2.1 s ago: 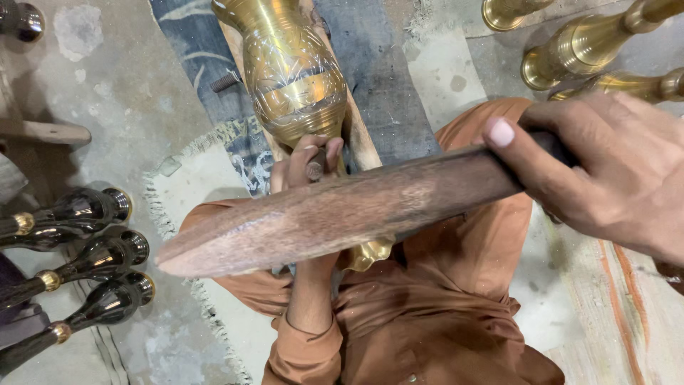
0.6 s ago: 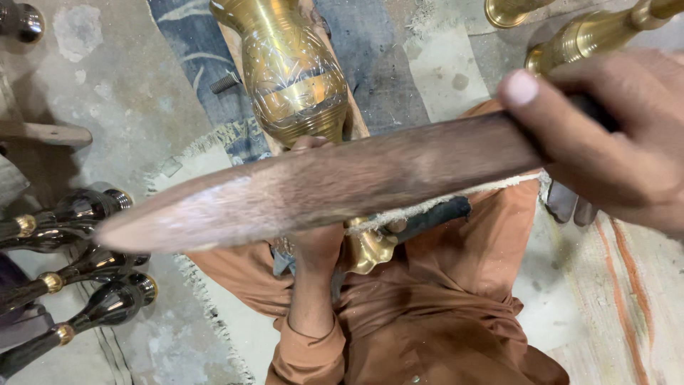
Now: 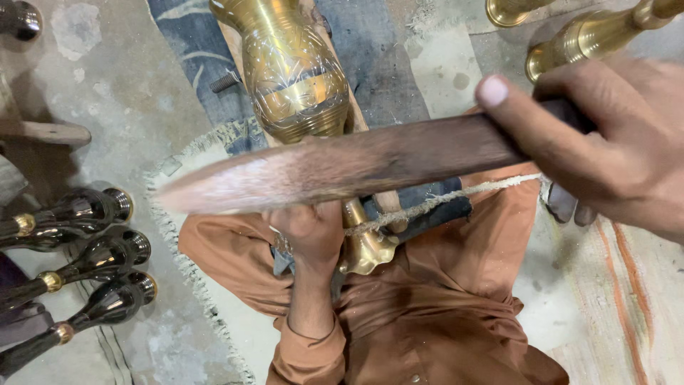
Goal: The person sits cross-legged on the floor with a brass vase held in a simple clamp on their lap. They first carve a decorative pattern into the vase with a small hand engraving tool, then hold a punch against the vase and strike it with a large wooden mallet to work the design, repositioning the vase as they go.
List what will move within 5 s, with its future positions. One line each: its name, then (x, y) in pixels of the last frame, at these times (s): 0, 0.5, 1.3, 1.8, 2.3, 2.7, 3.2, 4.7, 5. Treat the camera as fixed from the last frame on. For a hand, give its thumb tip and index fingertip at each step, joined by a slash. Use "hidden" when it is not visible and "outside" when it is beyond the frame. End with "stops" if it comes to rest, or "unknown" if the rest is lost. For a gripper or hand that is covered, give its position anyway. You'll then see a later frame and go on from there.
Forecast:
long dark wooden mallet: (379, 158) (406, 151) (358, 155) (383, 142) (394, 155) (399, 160) (305, 178) (397, 148) (388, 152)
left hand: (342, 168)/(325, 144) (331, 171)/(324, 150) (325, 174)/(319, 162) (320, 176)/(322, 167) (324, 179)/(321, 171) (330, 179)/(326, 160) (320, 181)/(320, 163) (337, 184)/(329, 172) (326, 181)/(320, 174)
right hand: (541, 130)/(478, 97) (533, 130)/(476, 90) (538, 139)/(478, 91) (535, 129)/(484, 81) (530, 132)/(499, 80) (537, 128)/(480, 88) (529, 138)/(488, 75) (498, 105)/(489, 51) (500, 110)/(474, 57)

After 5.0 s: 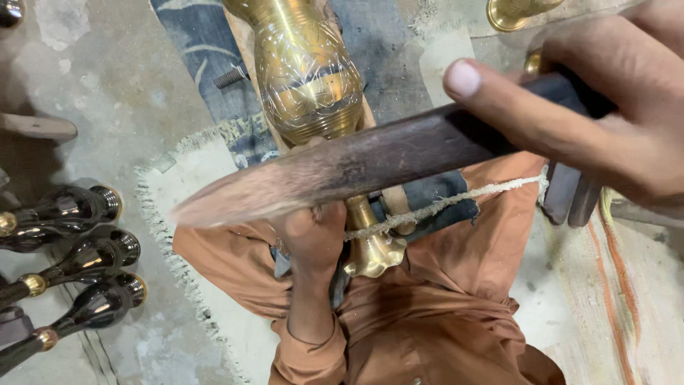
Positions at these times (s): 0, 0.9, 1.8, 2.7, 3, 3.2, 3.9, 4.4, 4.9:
long dark wooden mallet: (393, 153) (406, 142) (410, 141) (396, 161) (293, 145) (294, 141) (363, 144) (357, 121) (311, 131)
left hand: (324, 180)/(319, 174) (327, 177)/(322, 172) (329, 182)/(327, 171) (338, 181)/(333, 180) (332, 185)/(327, 183) (330, 180)/(326, 181) (333, 171)/(318, 189) (335, 164)/(327, 158) (336, 160)/(327, 151)
right hand: (505, 112)/(486, 59) (542, 111)/(481, 88) (508, 127)/(493, 73) (531, 108)/(530, 98) (500, 117)/(480, 80) (512, 117)/(446, 75) (513, 104)/(467, 33) (512, 102)/(448, 43) (496, 99)/(452, 25)

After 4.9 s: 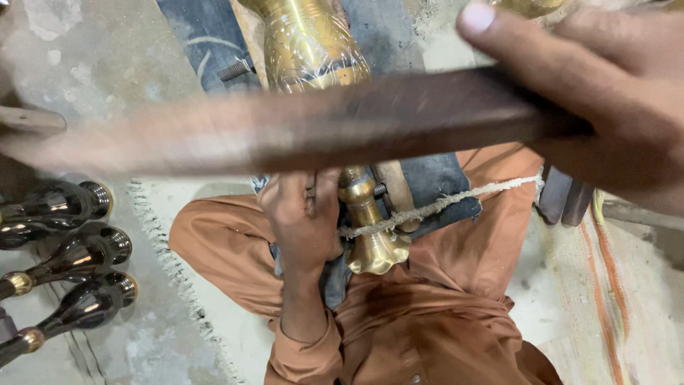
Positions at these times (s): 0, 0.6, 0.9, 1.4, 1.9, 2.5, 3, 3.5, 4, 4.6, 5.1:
long dark wooden mallet: (315, 128) (327, 102) (381, 114) (331, 97) (409, 133) (424, 94) (397, 90) (360, 183) (316, 174) (293, 229) (374, 147)
small metal engraving punch: hidden (321, 156) (321, 153) (321, 148) (317, 155) (312, 163) (306, 167) (308, 157) (310, 158) (313, 159) hidden
left hand: (337, 158)/(328, 149) (337, 157)/(328, 159) (337, 155)/(327, 152) (341, 152)/(329, 147) (335, 160)/(326, 162) (338, 144)/(317, 140) (331, 147)/(309, 145) (348, 156)/(333, 144) (339, 162)/(327, 148) (347, 170)/(326, 146) (323, 179)/(315, 165)
right hand: (500, 100)/(462, 25) (519, 104)/(479, 43) (521, 103)/(477, 40) (486, 86)/outside (547, 117)/(502, 72) (534, 105)/(493, 51) (524, 101)/(459, 62) (512, 125)/(464, 93) (520, 110)/(456, 96) (501, 135)/(463, 90) (514, 125)/(452, 69)

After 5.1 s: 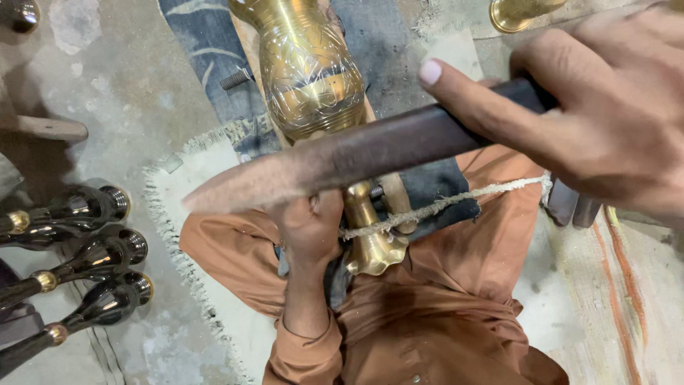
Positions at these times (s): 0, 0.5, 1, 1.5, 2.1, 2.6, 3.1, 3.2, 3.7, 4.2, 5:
long dark wooden mallet: (374, 150) (308, 143) (391, 134) (386, 79) (295, 191) (378, 135) (373, 95) (405, 70) (347, 67) (382, 158) (510, 120)
small metal engraving punch: hidden hidden hidden (297, 164) hidden hidden (267, 179) (291, 170) (321, 154) (273, 144) (199, 128)
left hand: (330, 181)/(322, 168) (326, 168)/(318, 168) (330, 158)/(330, 158) (323, 149)/(315, 151) (325, 163)/(321, 156) (323, 167)/(311, 161) (297, 170)/(269, 167) (318, 162)/(284, 148) (335, 152)/(322, 145) (342, 174)/(327, 143) (199, 117)/(207, 118)
right hand: (516, 125)/(447, 71) (491, 110)/(464, 37) (542, 104)/(494, 51) (518, 76)/(458, 23) (497, 109)/(396, 88) (494, 109)/(401, 68) (529, 78)/(489, 21) (539, 59)/(500, 2) (524, 70)/(506, 11) (483, 128)/(448, 44) (487, 205)/(518, 159)

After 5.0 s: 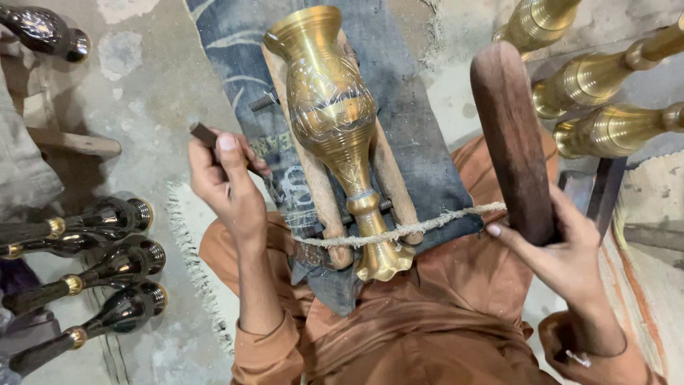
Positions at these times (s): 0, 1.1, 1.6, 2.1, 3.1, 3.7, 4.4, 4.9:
long dark wooden mallet: (515, 144) (473, 190) (413, 223) (535, 143) (509, 122) (424, 121) (416, 111) (428, 124)
small metal engraving punch: (222, 147) (233, 18) (243, 29) (311, 171) (345, 156) (344, 159) (336, 157) (340, 162)
left hand: (224, 136)/(230, 138) (294, 12)/(250, 14) (294, 31)/(263, 34) (329, 174)/(310, 142) (357, 165)/(346, 143) (351, 165)/(337, 147) (347, 167)/(332, 150) (348, 165)/(335, 157)
right hand: (495, 226)/(525, 182) (461, 264)/(466, 229) (428, 296)/(424, 256) (520, 241)/(529, 203) (621, 158)/(634, 137) (543, 108)/(557, 115) (551, 134)/(543, 82) (545, 127)/(518, 80)

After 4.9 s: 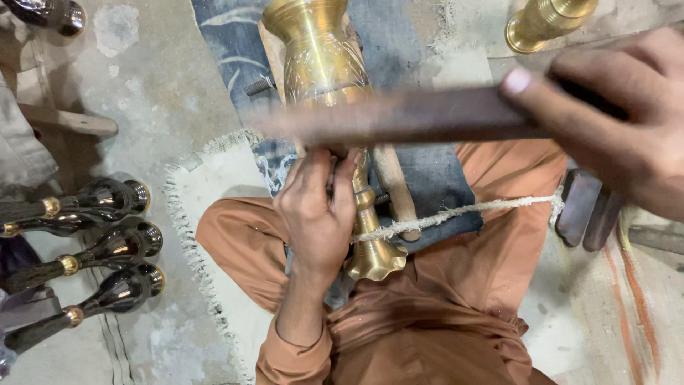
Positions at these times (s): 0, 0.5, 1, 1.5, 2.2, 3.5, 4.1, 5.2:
long dark wooden mallet: (433, 114) (421, 98) (420, 113) (423, 106) (425, 133) (429, 73) (442, 153) (509, 122)
small metal engraving punch: (340, 151) (334, 150) (331, 157) (323, 151) hidden (333, 167) hidden (281, 158)
left hand: (349, 154)/(335, 145) (349, 158)/(332, 146) (346, 161)/(335, 154) (343, 157)/(321, 145) (345, 168)/(333, 158) (348, 172)/(335, 160) (353, 176)/(347, 166) (307, 164)/(281, 141)
right hand: (556, 121)/(531, 71) (569, 134)/(554, 57) (556, 140)/(503, 76) (568, 119)/(548, 88) (550, 141)/(518, 97) (573, 148)/(590, 91) (551, 153)/(533, 115) (588, 170)/(619, 115)

